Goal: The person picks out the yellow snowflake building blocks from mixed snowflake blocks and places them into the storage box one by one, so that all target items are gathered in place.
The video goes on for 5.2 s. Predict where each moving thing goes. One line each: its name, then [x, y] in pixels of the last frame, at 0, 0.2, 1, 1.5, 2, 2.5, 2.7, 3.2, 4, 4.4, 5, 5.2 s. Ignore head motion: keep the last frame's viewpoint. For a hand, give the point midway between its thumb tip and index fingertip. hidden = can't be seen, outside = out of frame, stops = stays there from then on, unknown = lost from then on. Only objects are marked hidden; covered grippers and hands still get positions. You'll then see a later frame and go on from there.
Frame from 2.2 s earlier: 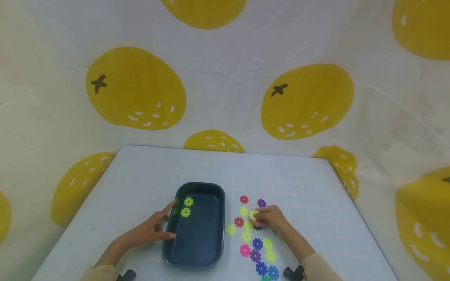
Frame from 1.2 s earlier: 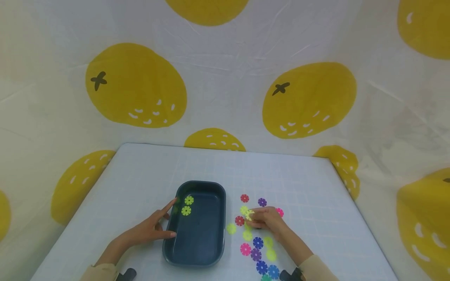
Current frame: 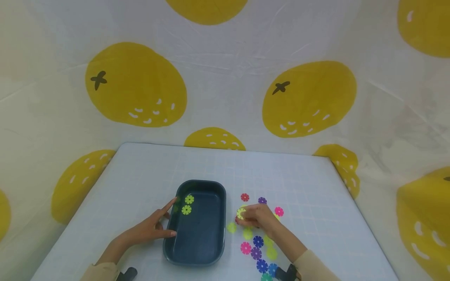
yellow snowflake block: [241, 213] [240, 213] [235, 211] [229, 212] [222, 212] [217, 214] [213, 214] [207, 214] [195, 214] [192, 213] [187, 212] [186, 211]
right hand: [238, 213] [237, 213] [232, 210] [226, 211] [219, 212] [213, 214] [210, 214] [203, 214] [191, 214] [188, 213] [183, 213] [182, 212]

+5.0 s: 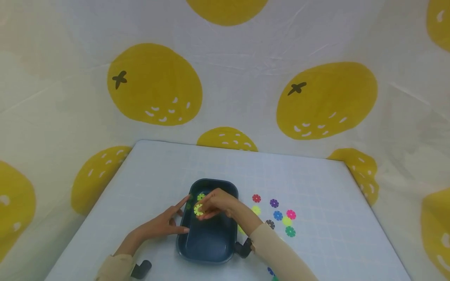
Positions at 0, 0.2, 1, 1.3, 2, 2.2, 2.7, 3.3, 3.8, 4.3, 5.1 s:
yellow snowflake block: [199, 210] [199, 209] [195, 204] [197, 207] [194, 219] stops
right hand: [195, 210] [195, 209] [192, 205] [194, 208] [194, 220] [195, 220] [197, 210] [218, 190] [269, 200] [291, 221] [287, 222]

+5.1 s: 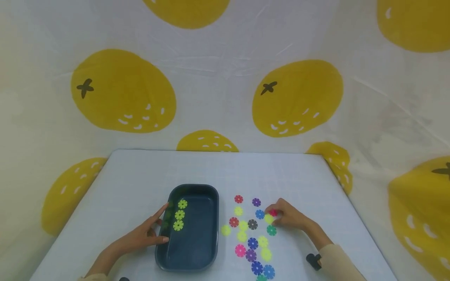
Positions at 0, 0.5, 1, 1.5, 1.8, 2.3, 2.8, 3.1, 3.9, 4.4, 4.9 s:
yellow snowflake block: [269, 219] [270, 220] [273, 221] [271, 217] [268, 219] [260, 222] [252, 224] [248, 223] [242, 225] [241, 225] [237, 221]
right hand: [268, 221] [270, 221] [272, 223] [268, 220] [268, 221] [260, 224] [250, 225] [247, 224] [240, 226] [238, 225] [234, 220]

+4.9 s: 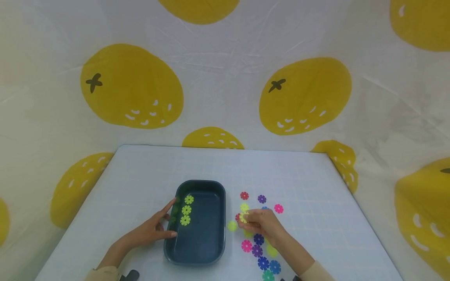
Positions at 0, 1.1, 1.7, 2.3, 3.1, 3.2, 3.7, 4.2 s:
yellow snowflake block: [244, 217] [233, 215] [226, 217] [214, 219] [203, 219] [201, 219] [192, 221] [188, 220]
right hand: [241, 217] [230, 216] [223, 217] [211, 219] [198, 220] [197, 220] [188, 221] [183, 220]

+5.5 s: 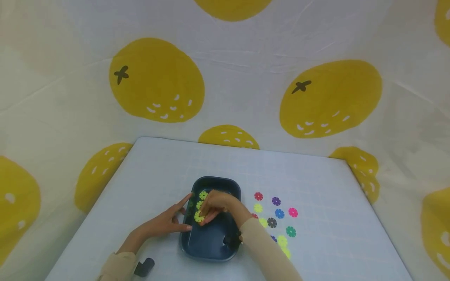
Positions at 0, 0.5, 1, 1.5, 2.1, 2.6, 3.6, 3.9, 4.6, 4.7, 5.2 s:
yellow snowflake block: [200, 218] [197, 227] stops
right hand: [197, 217] [196, 228] [198, 227] [195, 217] [251, 204] [260, 207] [260, 212] [259, 213] [261, 210] [261, 210] [255, 214]

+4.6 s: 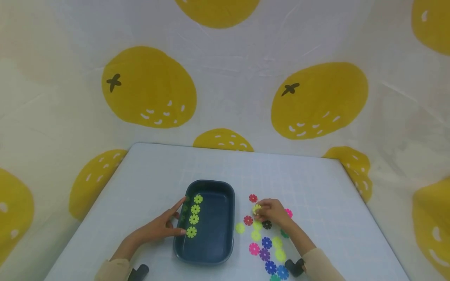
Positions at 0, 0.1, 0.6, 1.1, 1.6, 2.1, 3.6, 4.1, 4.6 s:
yellow snowflake block: [257, 209] [257, 210] [252, 216] [248, 219] [247, 216] [246, 217] [238, 219] [231, 220] [221, 218]
right hand: [255, 211] [255, 211] [249, 216] [246, 218] [245, 215] [244, 216] [235, 218] [227, 219] [218, 218]

